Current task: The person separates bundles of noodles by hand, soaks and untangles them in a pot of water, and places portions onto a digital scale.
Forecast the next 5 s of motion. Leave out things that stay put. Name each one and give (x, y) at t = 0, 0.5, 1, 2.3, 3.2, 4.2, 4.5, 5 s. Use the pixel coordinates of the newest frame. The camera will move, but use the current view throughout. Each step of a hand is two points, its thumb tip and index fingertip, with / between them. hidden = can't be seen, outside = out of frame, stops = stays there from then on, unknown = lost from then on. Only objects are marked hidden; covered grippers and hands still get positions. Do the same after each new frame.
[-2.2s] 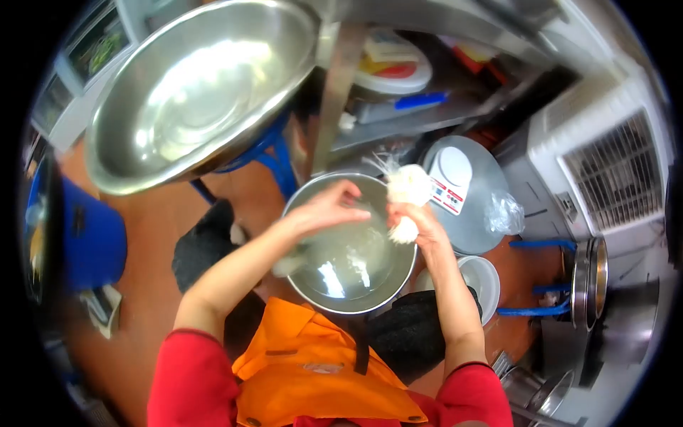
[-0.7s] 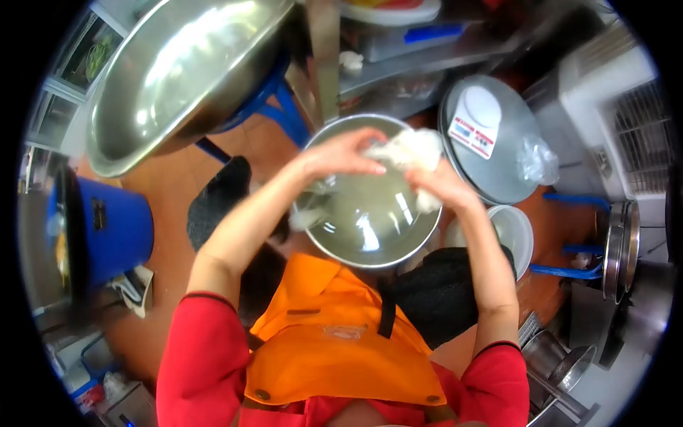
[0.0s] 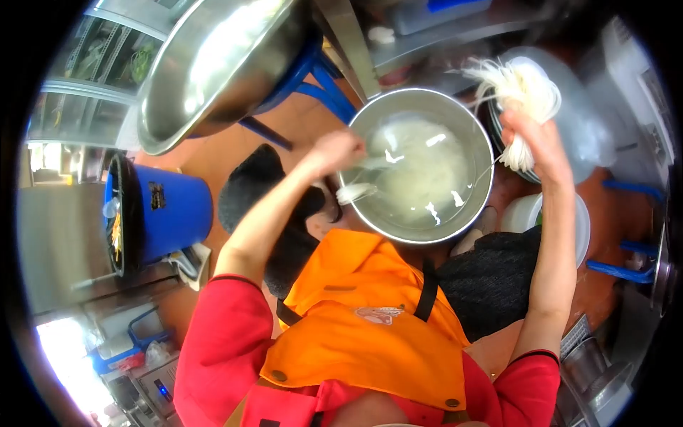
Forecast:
bundle of white noodles: (524, 105) (504, 99) (490, 97) (390, 154) (482, 113) (447, 146) (400, 201) (445, 147)
left hand: (360, 154)/(359, 151) (342, 168)/(344, 158) (339, 162)/(337, 161) (330, 165)/(336, 168) (455, 156)/(454, 123) (378, 127)/(380, 141) (407, 81)/(402, 95) (435, 170)/(430, 170)
right hand: (509, 112)/(504, 108) (489, 107)/(486, 100) (473, 111)/(471, 99) (386, 177)/(376, 170) (473, 134)/(466, 123) (454, 167)/(451, 151) (423, 206)/(417, 194) (455, 161)/(460, 148)

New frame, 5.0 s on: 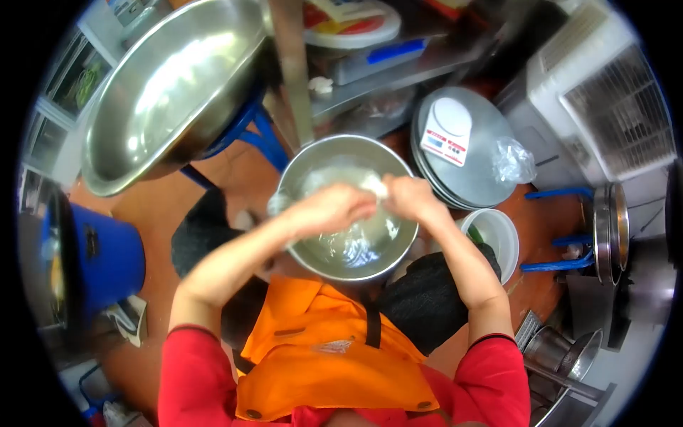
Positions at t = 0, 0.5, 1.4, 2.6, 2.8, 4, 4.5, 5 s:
bundle of white noodles: (376, 189) (365, 169) (371, 160) (358, 191) (372, 146) hidden hidden (305, 163)
left hand: (372, 211)/(368, 212) (372, 203)/(368, 202) (384, 190)/(384, 192) (356, 157)/(355, 161) (379, 183)/(380, 188) (353, 191)/(346, 188) unknown
right hand: (386, 201)/(390, 189) (377, 184)/(384, 174) (383, 181)/(389, 161) (377, 197)/(371, 174) (388, 160)/(393, 142) (370, 200)/(354, 175) unknown

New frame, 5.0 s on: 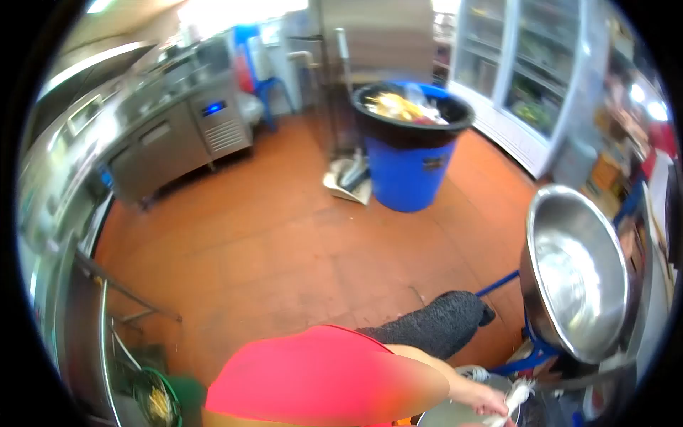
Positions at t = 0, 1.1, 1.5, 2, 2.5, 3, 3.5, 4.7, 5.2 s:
bundle of white noodles: (515, 399) outside outside outside outside outside hidden outside hidden
left hand: (495, 414)/(495, 415) (481, 425)/(480, 426) (479, 425)/outside outside outside outside outside outside outside
right hand: outside/(518, 425) outside outside stops

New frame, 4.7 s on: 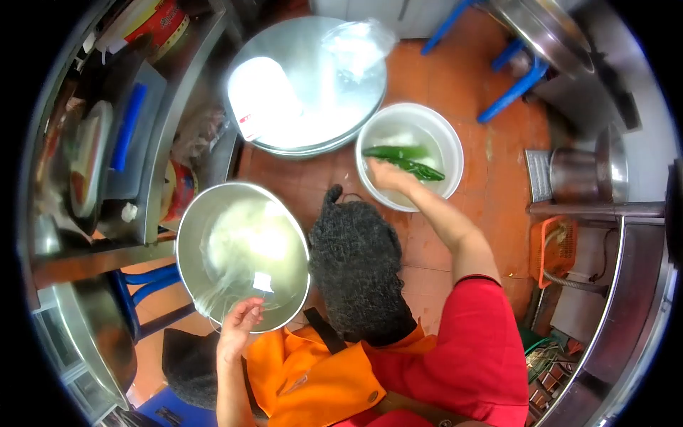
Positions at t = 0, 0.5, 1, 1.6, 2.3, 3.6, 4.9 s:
bundle of white noodles: (215, 299) (215, 299) (215, 299) (215, 299) (223, 329) (102, 276) (136, 248)
left hand: (256, 310)/(260, 303) (259, 312)/(262, 304) (225, 325)/(228, 317) (195, 311)/(210, 295) (200, 337)/(213, 327) (51, 301)/(64, 315) (85, 272)/(89, 265)
right hand: (376, 172)/(374, 166) (376, 176)/(374, 179) (424, 160)/(421, 155) (226, 273)/(223, 268) (222, 337)/(217, 338) (166, 270)/(152, 241) (221, 247)/(233, 255)

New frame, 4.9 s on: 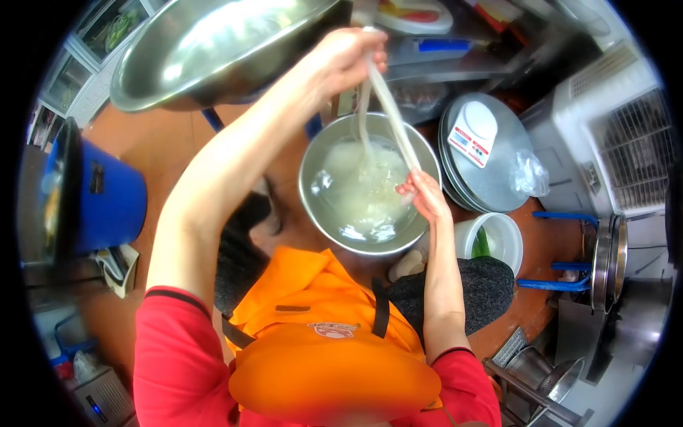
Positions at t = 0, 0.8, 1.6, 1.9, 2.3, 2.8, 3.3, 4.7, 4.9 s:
bundle of white noodles: (379, 85) (393, 151) (414, 135) (446, 113) (428, 131) (422, 140) (429, 106) (418, 146) (406, 139)
left hand: (383, 35)/(389, 40) (371, 126)/(373, 126) (400, 98)/(418, 125) (411, 113)/(440, 149) (411, 164)/(414, 166) (405, 123)/(413, 130) (417, 152)/(423, 159) (395, 162)/(409, 142) (398, 150)/(409, 141)
right hand: (417, 168)/(412, 180) (426, 128)/(418, 128) (441, 112)/(407, 114) (483, 87)/(453, 73) (421, 132)/(419, 134) (445, 122)/(407, 126) (446, 85)/(421, 81) (417, 152)/(404, 146) (404, 157)/(392, 143)

